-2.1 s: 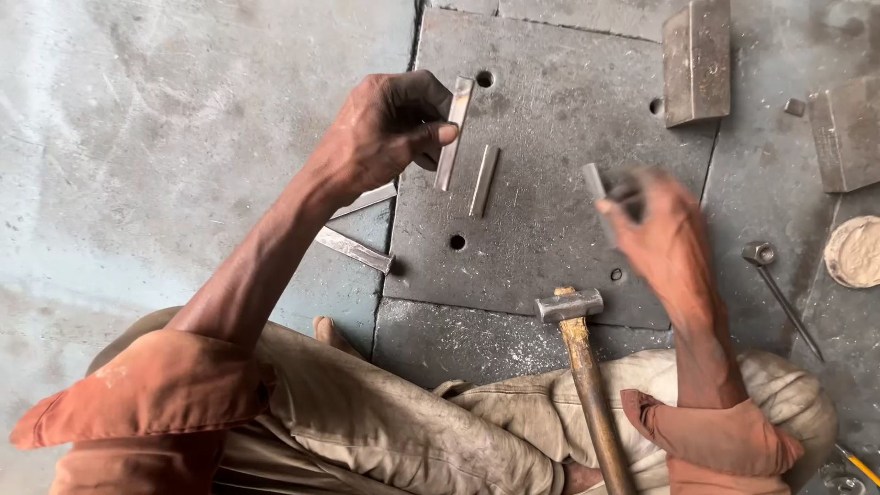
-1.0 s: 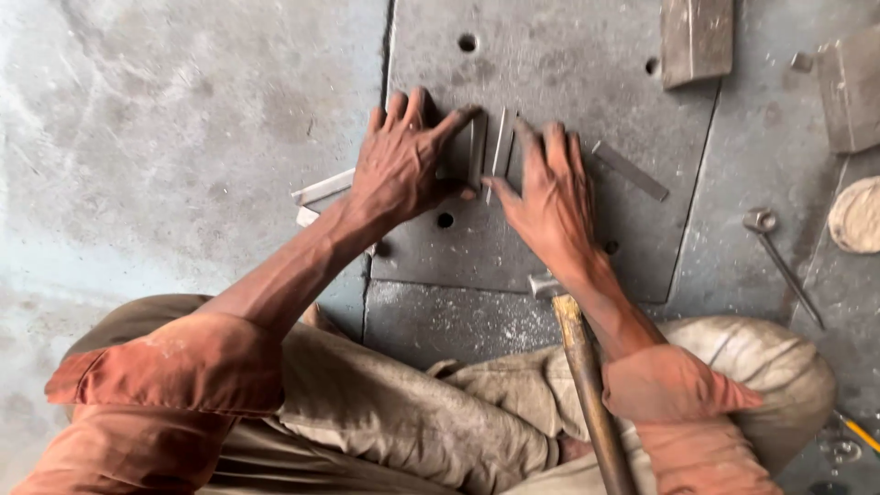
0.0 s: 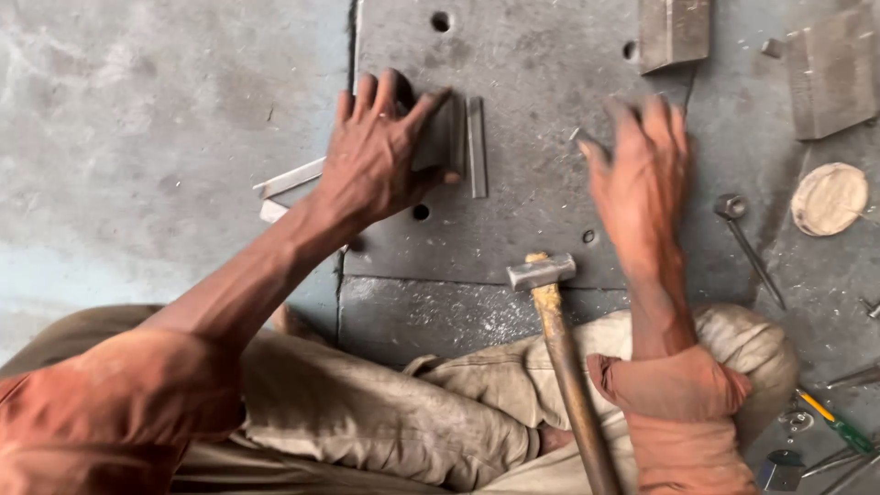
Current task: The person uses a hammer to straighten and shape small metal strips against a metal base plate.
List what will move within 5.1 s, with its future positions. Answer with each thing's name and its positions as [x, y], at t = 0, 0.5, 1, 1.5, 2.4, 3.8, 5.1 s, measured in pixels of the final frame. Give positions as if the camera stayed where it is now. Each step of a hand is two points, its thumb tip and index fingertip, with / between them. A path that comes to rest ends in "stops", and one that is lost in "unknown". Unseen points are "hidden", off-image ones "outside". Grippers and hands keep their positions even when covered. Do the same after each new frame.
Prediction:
steel chisel: [280, 214] [280, 214] [280, 214] [280, 214] [280, 214] [280, 214] [371, 90]
short metal strip: [457, 135] [457, 135] [457, 135] [457, 135] [488, 138] [479, 145] [475, 128]
flat metal strip: [588, 144] [623, 131] [597, 124] [546, 165] [545, 156] [493, 152] [518, 161]
shiny flat metal strip: [293, 177] [361, 157] [440, 66] [450, 96] [359, 54] stops
left hand: [452, 189]/[441, 91] [345, 159]/[329, 157] [435, 80]/[434, 89] [443, 101]/[454, 77] [492, 168]/[486, 87] [479, 194]/[471, 96] [392, 125]/[354, 103]
right hand: [583, 142]/[611, 99] [617, 133]/[624, 126] [587, 123]/[585, 105] [574, 131]/[564, 115] [544, 150]/[552, 119] [487, 215]/[493, 136] [498, 183]/[520, 123]

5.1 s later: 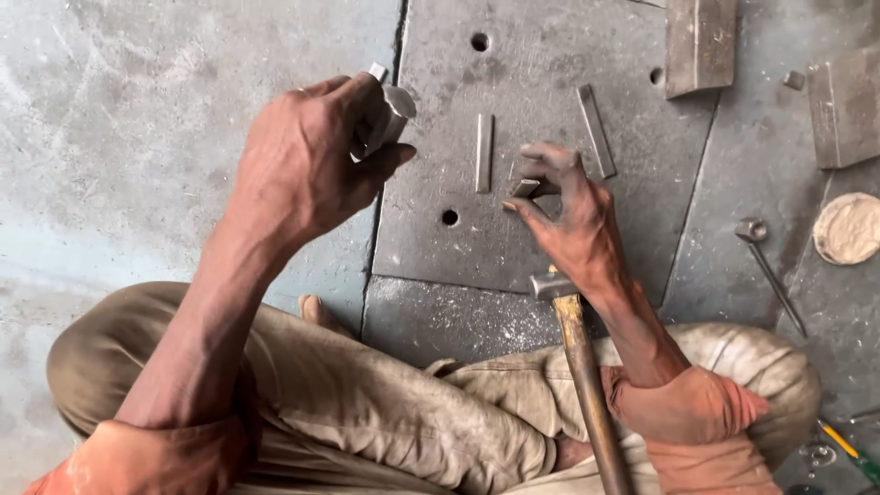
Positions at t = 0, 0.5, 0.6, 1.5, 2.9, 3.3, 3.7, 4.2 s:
steel chisel: [389, 120] [386, 118] [381, 118] [376, 118] [371, 128] [373, 126] [405, 136] hidden
flat metal strip: [527, 186] [510, 202] [509, 207] [567, 166] [509, 162] [525, 137] [523, 150] [517, 178]
left hand: [406, 151]/[367, 127] [403, 151]/[367, 125] [401, 150]/[366, 123] [392, 147]/[357, 125] [390, 156]/[362, 130] [387, 150]/[358, 130] [401, 160]/[389, 162] [490, 172]/[486, 125]
right hand: [505, 205]/[532, 150] [499, 212]/[508, 189] [499, 215]/[501, 195] [580, 148]/[562, 127] [559, 172]/[565, 159] [521, 166]/[530, 148] [521, 157]/[527, 143] [520, 188]/[525, 152]

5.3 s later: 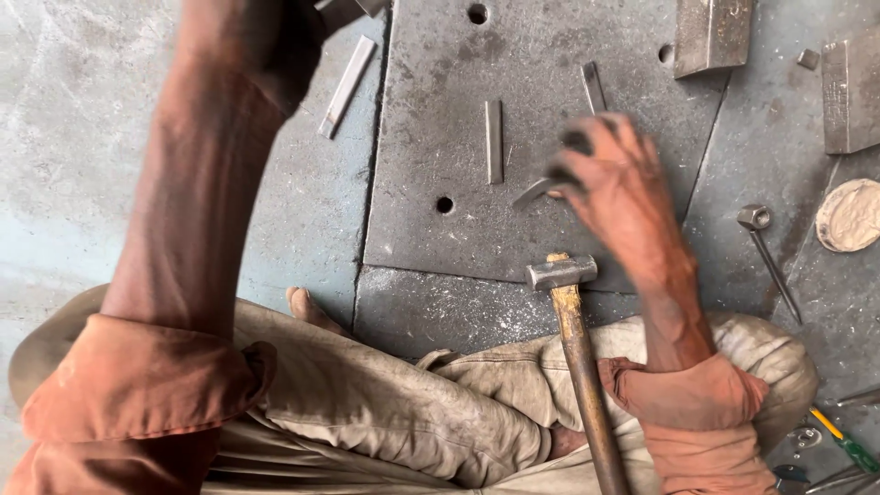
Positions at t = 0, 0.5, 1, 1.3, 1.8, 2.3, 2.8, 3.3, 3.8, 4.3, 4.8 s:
wooden-handled hammer: [579, 351] [579, 351] [579, 351] [579, 351] [579, 351] [579, 351] [579, 351] [579, 351] [818, 312] [678, 332] [683, 340]
steel chisel: hidden [449, 108] [453, 105] [452, 107] [454, 109] [531, 111] [530, 121] [530, 140] [522, 159] [515, 146] [507, 38]
flat metal strip: [536, 190] [516, 146] stops
right hand: [554, 183]/[555, 167] [530, 156]/[526, 123] [516, 179]/[518, 116] [511, 180]/[516, 114] [511, 177]/[519, 111] [572, 134]/[576, 90] [571, 133]/[577, 92] [641, 277]/[659, 251] [641, 419]/[656, 380] [638, 415]/[654, 392] [638, 421]/[640, 399]

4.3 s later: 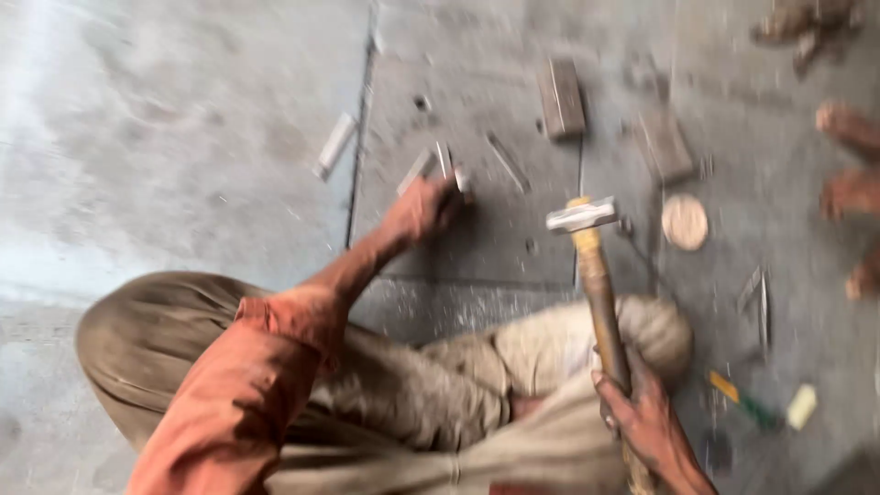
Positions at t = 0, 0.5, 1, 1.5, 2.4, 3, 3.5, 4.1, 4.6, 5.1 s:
wooden-handled hammer: [600, 300] [603, 301] [597, 298] [592, 295] [562, 199] [581, 291] [602, 270] [559, 250] [825, 285] [547, 239]
steel chisel: [461, 184] [442, 118] [462, 128] [465, 131] [490, 135] [471, 114] [486, 138] [449, 129] [469, 126] [454, 117]
left hand: [464, 193]/[465, 166] [456, 133]/[460, 116] [468, 141]/[461, 123] [459, 140]/[463, 122] [477, 148]/[485, 131] [479, 127]/[478, 111] [468, 149]/[479, 117] [463, 141]/[463, 113] [476, 139]/[468, 105] [463, 129]/[457, 107]
right hand: [589, 371]/[598, 355] [588, 372]/[588, 359] [583, 365]/[586, 356] [581, 364]/[588, 356] [692, 435]/[704, 401] [576, 368]/[581, 356] [612, 362]/[618, 330] [576, 323]/[601, 288] [733, 277]/[767, 252] [562, 321]/[579, 286]

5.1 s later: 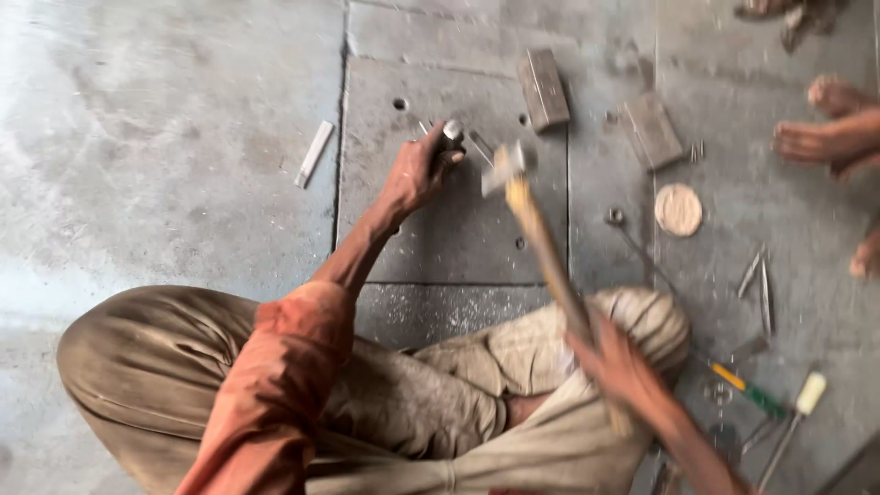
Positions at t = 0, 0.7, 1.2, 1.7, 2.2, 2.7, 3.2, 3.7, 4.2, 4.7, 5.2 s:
wooden-handled hammer: [546, 254] [536, 354] [536, 354] [536, 354] [536, 354] [536, 354] [536, 354] [552, 298] [516, 176] [503, 186] [493, 166]
steel chisel: [450, 138] [448, 177] [340, 216] stops
flat metal strip: [425, 129] [543, 149] [543, 125] [548, 149] [533, 146] [509, 163] [472, 178] [445, 189] [438, 189] [437, 187] [435, 176]
small metal offcut: hidden hidden hidden hidden hidden hidden [574, 134] [629, 127] stops
left hand: [458, 151]/[451, 129] [460, 181]/[468, 183] [494, 185]/[482, 196] [478, 196]/[483, 205] [494, 192]/[485, 203] [485, 191]/[477, 205] [452, 186]/[442, 191] [444, 200]/[409, 191] [447, 201]/[409, 194] [445, 195]/[412, 185] [448, 196]/[411, 177]
right hand: [564, 337]/[580, 301] [509, 191]/[502, 180] [516, 184]/[509, 187] [521, 185]/[516, 197] [512, 184]/[507, 189] [499, 186]/[503, 193] [588, 155]/[604, 146] [584, 352]/[577, 306] [549, 210]/[535, 180] [537, 214]/[528, 187] [535, 198]/[522, 173]

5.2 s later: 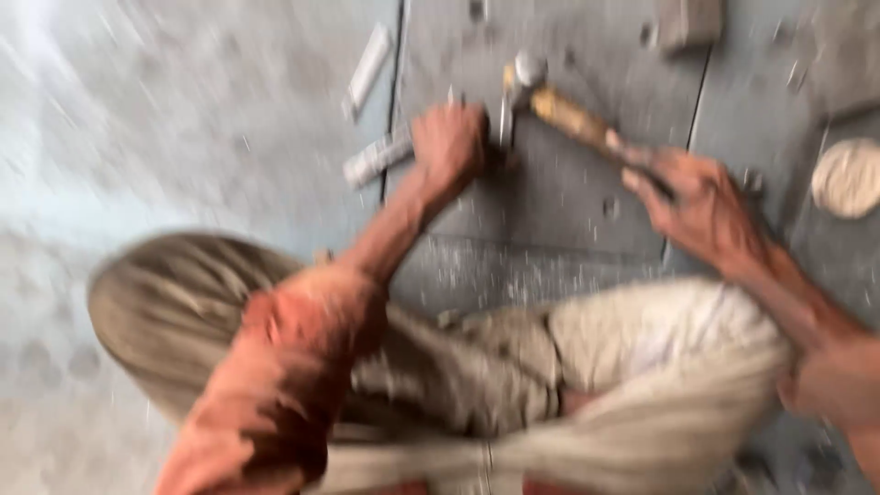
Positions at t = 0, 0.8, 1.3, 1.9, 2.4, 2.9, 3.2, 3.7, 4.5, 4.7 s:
wooden-handled hammer: [580, 125] [605, 312] [578, 310] stops
steel chisel: [378, 158] [378, 158] [378, 158] [378, 158] [378, 158] [378, 158] [378, 158] [378, 158] [407, 149] [427, 87]
short metal strip: [455, 99] [488, 131] [504, 93] [521, 51] stops
flat metal strip: [597, 107] [597, 107] [597, 107] [583, 102] [529, 138] [530, 138] [531, 138] [545, 144] stops
flat metal strip: [505, 135] [525, 154] [529, 76] [532, 61] [532, 61] [532, 61] [532, 61] [532, 61] [663, 95] [636, 82]
shiny flat metal strip: [367, 70] [367, 70] [367, 70] [450, 103] [516, 129] [521, 133] [522, 134] [471, 122] [496, 128] [496, 128]
left hand: [517, 159]/[475, 130] [475, 142]/[460, 125] [491, 91]/[495, 57] [407, 83]/[394, 95] [501, 142]/[489, 136] [516, 138]/[517, 85] [517, 143]/[515, 83] [458, 104]/[454, 64] [421, 166]/[417, 153] [445, 96]/[433, 99]
right hand: [629, 177]/[619, 142] [621, 340]/[627, 300] [606, 272]/[608, 243] [577, 131]/[594, 104] [537, 153]/[545, 115] [526, 195]/[541, 89] [525, 197]/[540, 89] [555, 106]/[545, 53] [592, 112]/[584, 72] [568, 107]/[570, 95]

